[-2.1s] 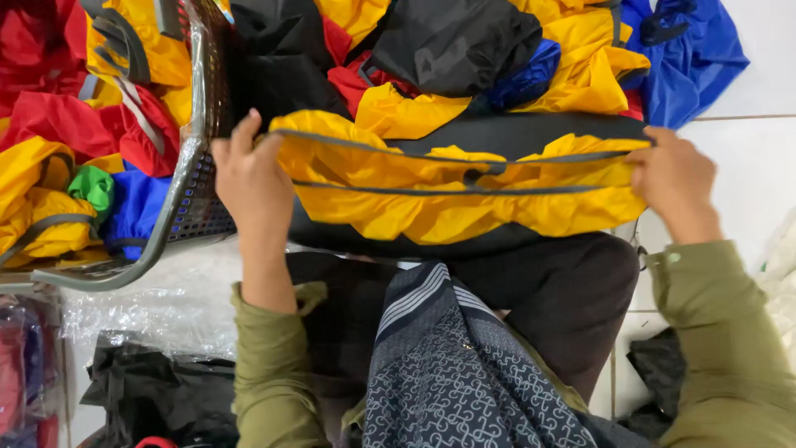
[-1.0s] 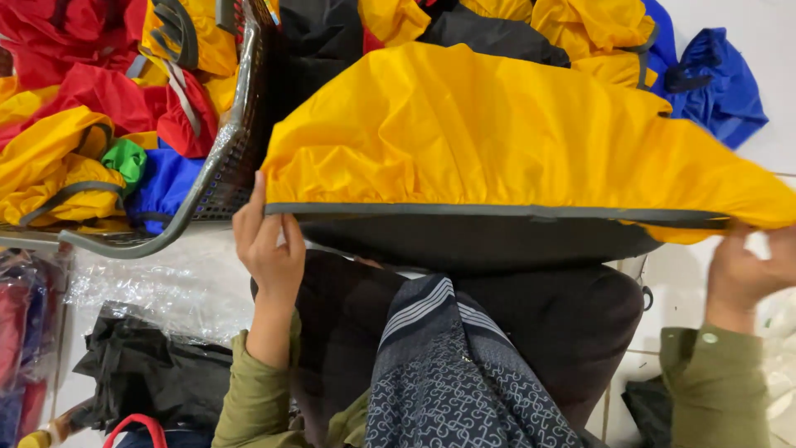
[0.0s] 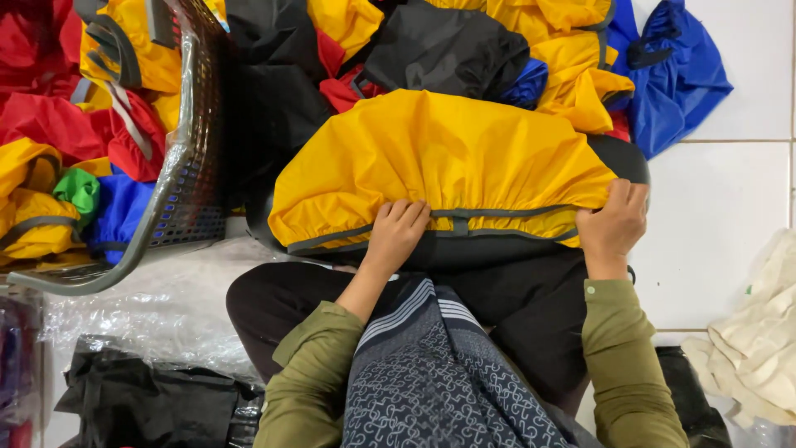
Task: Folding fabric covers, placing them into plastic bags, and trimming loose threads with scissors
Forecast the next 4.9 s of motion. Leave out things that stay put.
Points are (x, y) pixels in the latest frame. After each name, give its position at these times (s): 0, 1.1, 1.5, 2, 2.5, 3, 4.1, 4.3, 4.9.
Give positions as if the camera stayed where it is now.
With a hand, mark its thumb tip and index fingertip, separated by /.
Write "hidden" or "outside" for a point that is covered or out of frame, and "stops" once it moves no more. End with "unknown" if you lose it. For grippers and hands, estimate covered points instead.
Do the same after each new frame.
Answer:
small tan rubbing pad: hidden hidden hidden hidden hidden hidden (672, 261) (509, 219) hidden
left hand: (425, 216)/(428, 209) (484, 239)/(498, 208) (483, 236)/(495, 207) (483, 234)/(492, 203) (484, 234)/(498, 210) (473, 226)/(495, 213) (480, 232)/(495, 226) (479, 233)/(491, 229) (478, 232)/(482, 231)
right hand: (599, 210)/(612, 197) (618, 227)/(619, 217) (592, 245)/(590, 233) (603, 218)/(616, 205) (603, 203)/(596, 216) (639, 242)/(642, 226) (657, 253)/(682, 244) (522, 221)/(529, 203) (492, 211)/(490, 199)

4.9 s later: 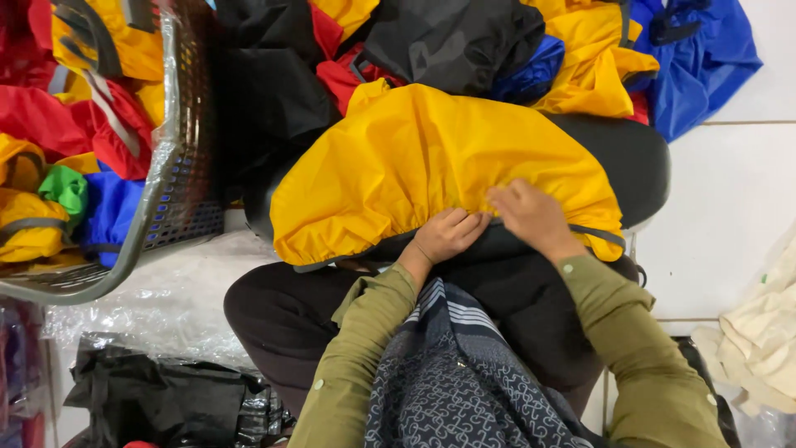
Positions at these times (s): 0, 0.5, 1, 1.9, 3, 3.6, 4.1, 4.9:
yellow fabric cover with gray trim: (442, 168) (438, 170) (425, 177) (427, 185) (427, 179) (446, 177) (432, 185) (442, 194)
small tan rubbing pad: hidden hidden (515, 190) (408, 115) hidden (377, 197) (628, 228) (610, 249)
left hand: (481, 223)/(485, 222) (480, 221)/(485, 217) (452, 240)/(454, 236) (437, 233)/(378, 185) (400, 212)/(368, 199) (423, 223)/(367, 197) (459, 251)/(481, 234) (471, 253)/(474, 240)
right hand: (496, 201)/(493, 188) (496, 159)/(495, 152) (502, 195)/(507, 171) (410, 113)/(411, 105) (279, 164)/(284, 158) (376, 196)/(377, 180) (604, 210)/(631, 218) (601, 242)/(625, 240)

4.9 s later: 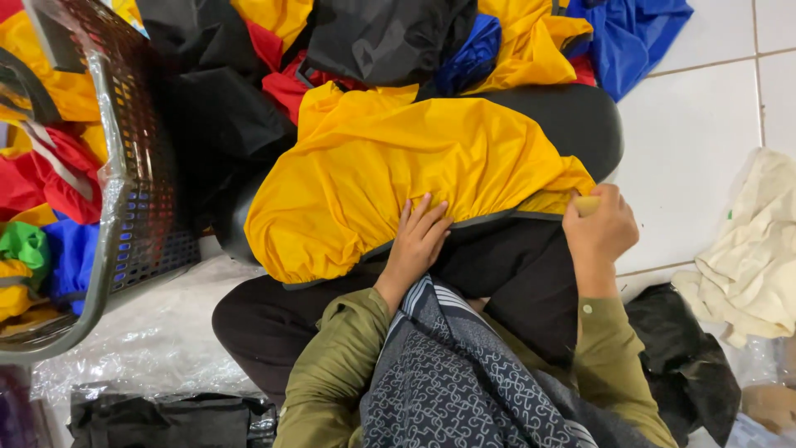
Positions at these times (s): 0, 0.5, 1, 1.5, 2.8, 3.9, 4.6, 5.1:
yellow fabric cover with gray trim: (417, 177) (413, 172) (417, 168) (389, 176) (387, 176) (418, 159) (418, 166) (417, 172)
small tan rubbing pad: (587, 205) (603, 204) (606, 225) hidden (463, 181) (370, 207) (451, 215) (509, 221)
left hand: (453, 230)/(454, 217) (513, 186)/(526, 165) (547, 198)/(550, 160) (433, 254)/(429, 250) (327, 262)/(240, 240) (444, 220)/(428, 202) (450, 230)/(423, 191) (468, 247)/(464, 207)
right hand: (578, 201)/(600, 194) (595, 201)/(612, 184) (596, 191)/(610, 190) (433, 231)/(434, 219) (432, 198)/(463, 167) (362, 210)/(358, 208) (507, 83)/(513, 89) (483, 203)/(497, 176)

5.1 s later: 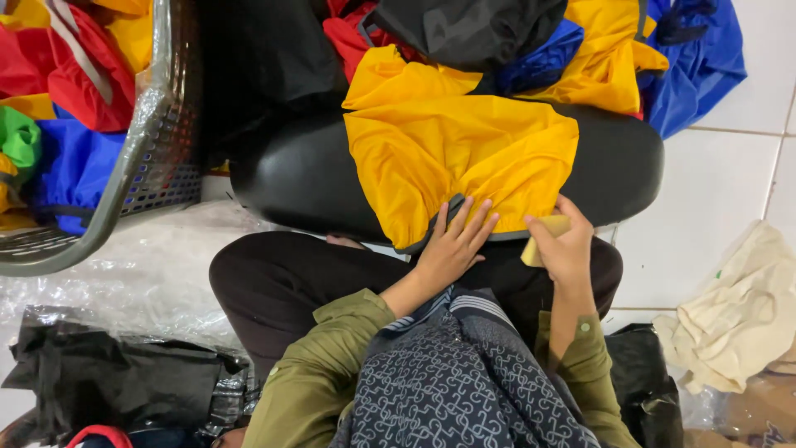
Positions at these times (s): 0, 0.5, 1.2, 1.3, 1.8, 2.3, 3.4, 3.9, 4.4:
yellow fabric cover with gray trim: (460, 168) (433, 162) (431, 167) (440, 162) (453, 168) (428, 175) (420, 176) (426, 182) (458, 187)
small tan rubbing pad: (542, 239) (486, 203) (528, 146) (534, 137) (480, 254) hidden hidden (457, 234) hidden
left hand: (489, 254)/(500, 214) (486, 248)/(494, 227) (488, 242)/(469, 204) (486, 240)/(469, 203) (480, 247)/(458, 220) (398, 246)/(385, 211) (390, 232)/(377, 195) (418, 188)/(363, 142) (407, 203)/(430, 186)
right hand: (522, 216)/(540, 192) (468, 202)/(466, 177) (494, 70)/(510, 82) (513, 114)/(533, 123) (463, 234)/(480, 200) (405, 215)/(405, 191) (461, 107)/(477, 117) (428, 206)/(446, 189) (505, 205)/(501, 205)

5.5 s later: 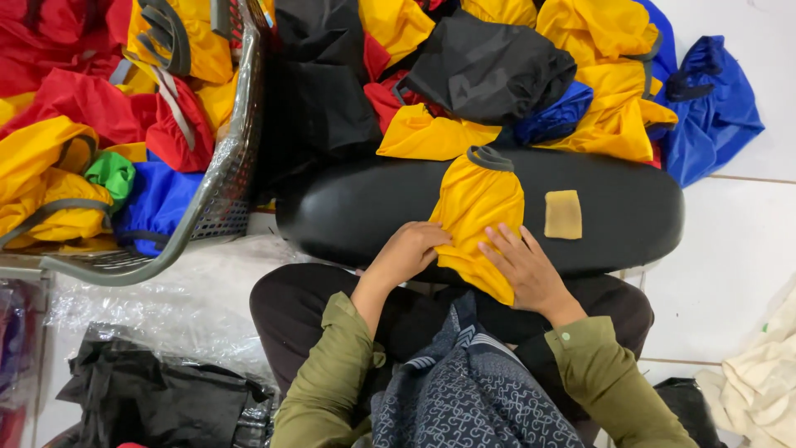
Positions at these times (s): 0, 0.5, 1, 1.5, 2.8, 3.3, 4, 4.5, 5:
yellow fabric cover with gray trim: (479, 224) (461, 222) (482, 237) (472, 241) (459, 232) stops
clear plastic bag: hidden hidden hidden hidden hidden hidden hidden (199, 321) (299, 334)
left hand: (442, 247)/(452, 245) (430, 219)/(425, 201) (474, 225)/(474, 193) (464, 221)/(458, 217) (436, 233)/(401, 191) (255, 326)/(210, 302) (250, 314)/(238, 302) (191, 322)/(188, 312) (328, 313)/(354, 300)
right hand: (496, 275)/(480, 242) (495, 241)/(490, 248) (497, 223)/(514, 246) (453, 240)/(449, 199) (483, 207)/(479, 191) (477, 206)/(470, 195) (479, 200)/(470, 191) stops

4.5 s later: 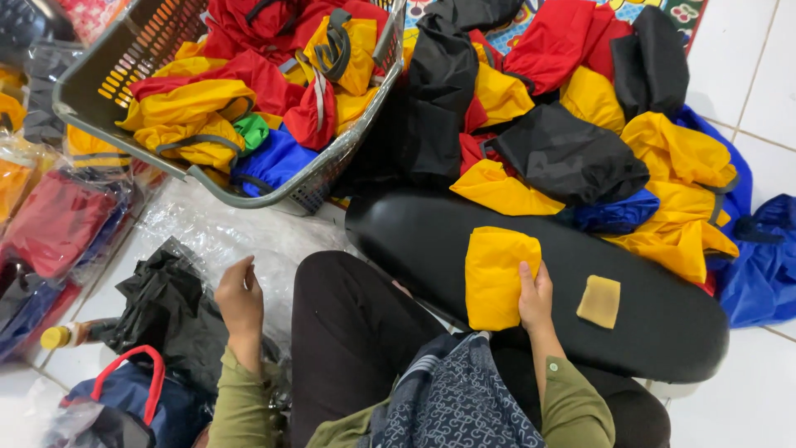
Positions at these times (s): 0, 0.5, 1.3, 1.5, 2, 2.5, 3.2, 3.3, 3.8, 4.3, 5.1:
yellow fabric cover with gray trim: (500, 277) (501, 277) (505, 282) (505, 280) (513, 277) (507, 319) (487, 317) (494, 319) (495, 335) (504, 298) (505, 302)
clear plastic bag: (255, 268) (366, 278) (440, 152) (441, 148) (473, 163) (445, 199) (446, 190) (451, 188) (469, 183) (461, 193) (462, 207)
left hand: (248, 266)/(252, 256) (394, 271)/(417, 269) (422, 213)/(401, 182) (413, 218)/(400, 195) (482, 247)/(486, 230) (468, 257)/(481, 241) (458, 263)/(466, 234) (457, 258)/(462, 238) (473, 241)/(470, 242) (495, 271)/(501, 238) (508, 281)/(520, 267)
right hand: (526, 261)/(523, 251) (528, 259)/(524, 249) (532, 264)/(527, 252) (531, 262)/(528, 250) (539, 260)/(531, 251) (526, 288)/(520, 263) (494, 297)/(498, 253) (500, 296)/(506, 253) (492, 314)/(481, 289) (519, 280)/(519, 269) (517, 290)/(533, 278)

